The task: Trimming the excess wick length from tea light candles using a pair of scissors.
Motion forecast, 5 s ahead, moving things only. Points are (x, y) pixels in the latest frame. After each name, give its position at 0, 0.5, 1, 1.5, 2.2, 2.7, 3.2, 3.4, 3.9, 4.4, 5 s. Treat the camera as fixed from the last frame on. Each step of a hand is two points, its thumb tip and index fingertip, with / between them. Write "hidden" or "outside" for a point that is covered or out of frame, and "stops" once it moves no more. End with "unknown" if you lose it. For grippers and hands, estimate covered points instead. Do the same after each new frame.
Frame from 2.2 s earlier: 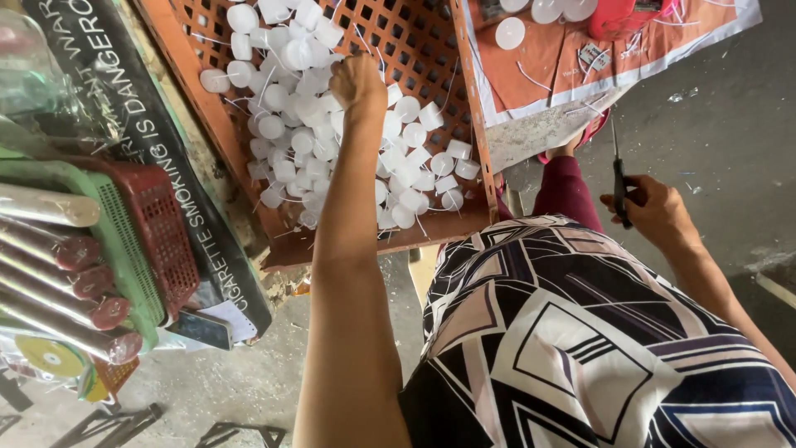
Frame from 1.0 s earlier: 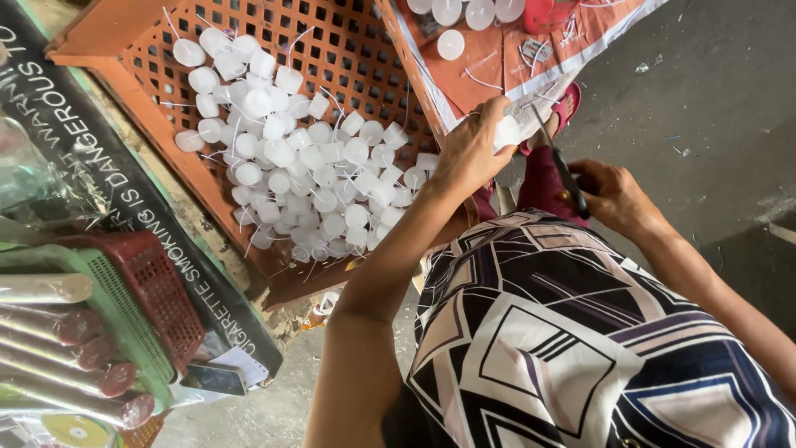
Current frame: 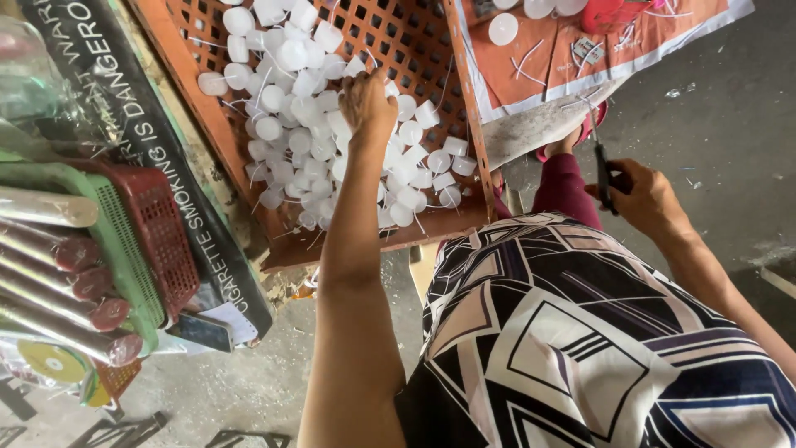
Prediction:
black-handled scissors: (601, 162) (590, 161) (534, 116) (572, 154) (578, 168) (622, 164) (559, 171) (545, 168) (600, 194) (648, 193) (642, 192)
white tea light candle: (389, 91) (390, 71) (473, 71) (514, 97) outside hidden hidden hidden hidden hidden hidden
white tea light candle: (427, 115) (427, 115) (427, 115) (427, 115) (426, 113) (426, 112) (430, 105) (478, 111) (549, 149) hidden hidden
left hand: (390, 98)/(382, 72) (398, 79)/(384, 64) (477, 83)/(457, 50) (511, 109)/(508, 86) outside (419, 130)/(420, 98) (439, 117)/(427, 89) (483, 131)/(480, 93) (548, 163)/(556, 142) outside (582, 122)/(580, 117)
right hand: (593, 190)/(602, 166) (585, 190)/(588, 169) (528, 136)/(525, 135) (560, 193)/(561, 159) (575, 195)/(576, 180) (614, 180)/(616, 168) (553, 195)/(554, 167) (544, 195)/(542, 164) (596, 221)/(595, 199) (642, 211)/(645, 198) (632, 210)/(638, 199)

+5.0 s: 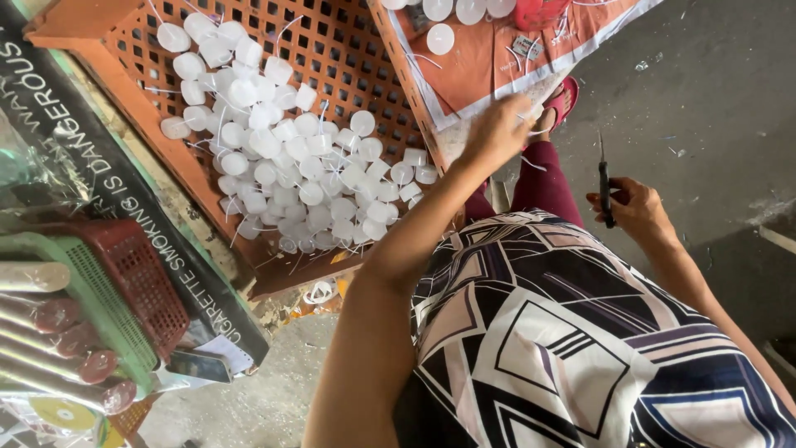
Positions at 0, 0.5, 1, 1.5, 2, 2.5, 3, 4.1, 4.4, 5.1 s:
black-handled scissors: (603, 178) (602, 176) (574, 155) (529, 162) (502, 142) (601, 181) (594, 162) (566, 155) (555, 153) (551, 159)
white tea light candle: (305, 97) (305, 97) (306, 89) (426, 105) (466, 123) (484, 155) hidden hidden hidden hidden
white tea light candle: (362, 123) (362, 123) (362, 123) (362, 123) (362, 123) (362, 123) (362, 123) (362, 123) (370, 120) (501, 109)
left hand: (532, 120)/(529, 115) (408, 102)/(408, 93) (310, 101)/(302, 81) (440, 113)/(411, 66) (477, 142)/(434, 50) (475, 175)/(497, 108) outside (339, 125)/(343, 123) (377, 132)/(357, 103) (495, 88)/(492, 106)
right hand: (595, 198)/(601, 185) (597, 191)/(601, 180) (576, 176)/(575, 163) (526, 198)/(524, 161) (505, 177)/(508, 144) (597, 211)/(602, 188) (585, 194)/(599, 169) (568, 187)/(580, 155) (572, 182)/(569, 152) (536, 200)/(548, 157)

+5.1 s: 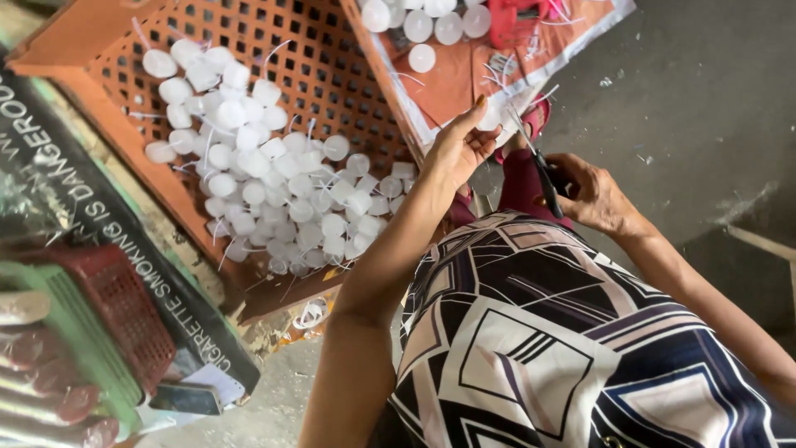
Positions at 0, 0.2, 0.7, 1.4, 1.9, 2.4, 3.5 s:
black-handled scissors: (540, 164) (552, 160) (594, 182) (583, 171) (562, 172) (517, 158) (571, 161)
white tea light candle: (490, 118) (518, 128) (497, 57) hidden hidden hidden hidden
white tea light candle: (231, 115) (231, 115) (231, 115) (232, 117) (269, 96) (479, 118) hidden
left hand: (484, 99)/(481, 116) (522, 113)/(512, 128) (495, 46)/(500, 56) (237, 118)/(211, 107) (289, 105)/(258, 79) (482, 137)/(472, 101) (261, 86)/(252, 64)
right hand: (529, 203)/(537, 162) (542, 194)/(546, 162) (588, 199)/(589, 188) (579, 187)/(581, 176) (557, 196)/(562, 175) (508, 191)/(511, 155) (564, 184)/(571, 171)

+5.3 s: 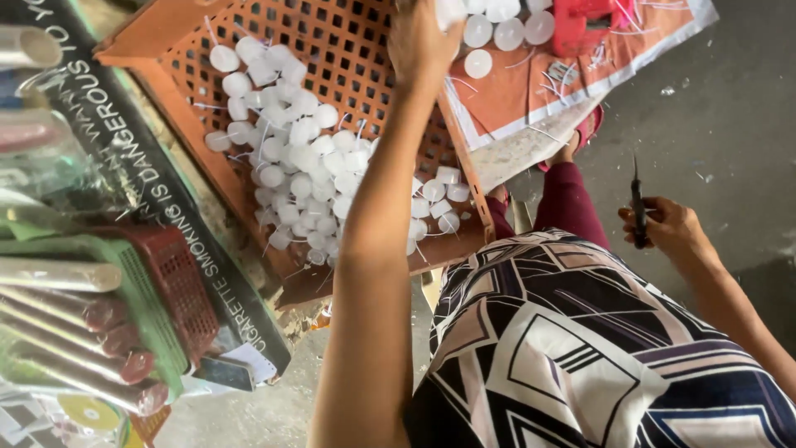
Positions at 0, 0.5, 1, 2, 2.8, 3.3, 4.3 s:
black-handled scissors: (637, 199) (633, 199) (621, 182) (570, 178) (609, 192) (684, 185) (638, 167)
white tea light candle: hidden hidden (331, 61) (455, 79) (580, 135) (452, 1) hidden
left hand: (460, 18)/outside (281, 54)/(270, 41) (305, 80)/(306, 76) (447, 83)/(449, 59) (590, 123)/(572, 116) outside (386, 151)/(379, 136)
right hand: (632, 212)/(628, 207) (630, 218)/(631, 208) (609, 210)/(622, 193) (576, 209)/(575, 177) (595, 211)/(599, 190) (668, 198)/(665, 199) (625, 183)/(626, 177)

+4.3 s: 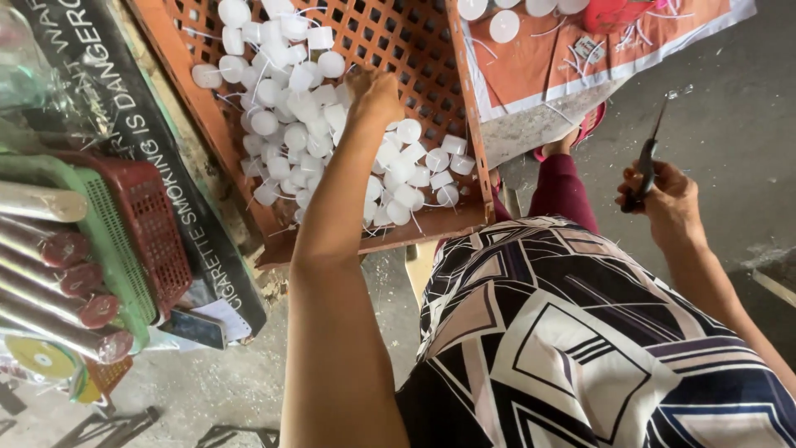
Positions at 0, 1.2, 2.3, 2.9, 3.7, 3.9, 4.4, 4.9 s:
black-handled scissors: (647, 158) (570, 152) (642, 178) (609, 179) (586, 152) (594, 152) (630, 196) (623, 178)
white tea light candle: hidden (343, 41) (343, 41) (336, 42) (543, 99) (565, 113) (521, 58) hidden
left hand: (390, 112)/(384, 94) (520, 80)/(517, 81) unknown
right hand: (632, 172)/(633, 167) (564, 196)/(578, 153) (627, 201)/(639, 186) (599, 210)/(620, 186) (576, 184)/(581, 156) (578, 181)/(584, 153) (624, 216)/(627, 205) (610, 200)/(620, 186)

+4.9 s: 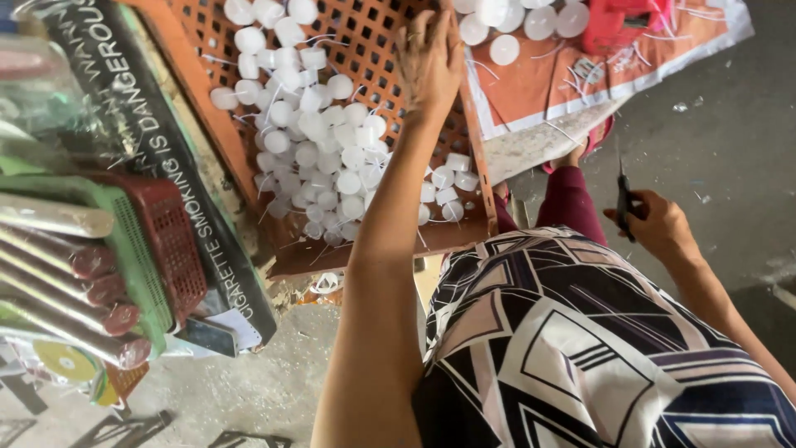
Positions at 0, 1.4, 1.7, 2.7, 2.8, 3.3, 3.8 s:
black-handled scissors: (623, 192) (578, 174) (619, 196) (642, 182) (642, 182) (639, 181) (642, 191)
white tea light candle: (302, 10) (553, 138) (575, 147) outside outside hidden hidden
left hand: (451, 38)/(439, 11) (536, 135)/(547, 126) (563, 144)/(583, 129) outside outside (537, 93)/(564, 47) (538, 163)/(563, 131)
right hand: (610, 212)/(621, 199) (566, 211)/(569, 173) (605, 218)/(606, 202) (633, 197)/(633, 191) (632, 196)/(632, 191) (629, 196)/(634, 188) (634, 203)/(635, 196)

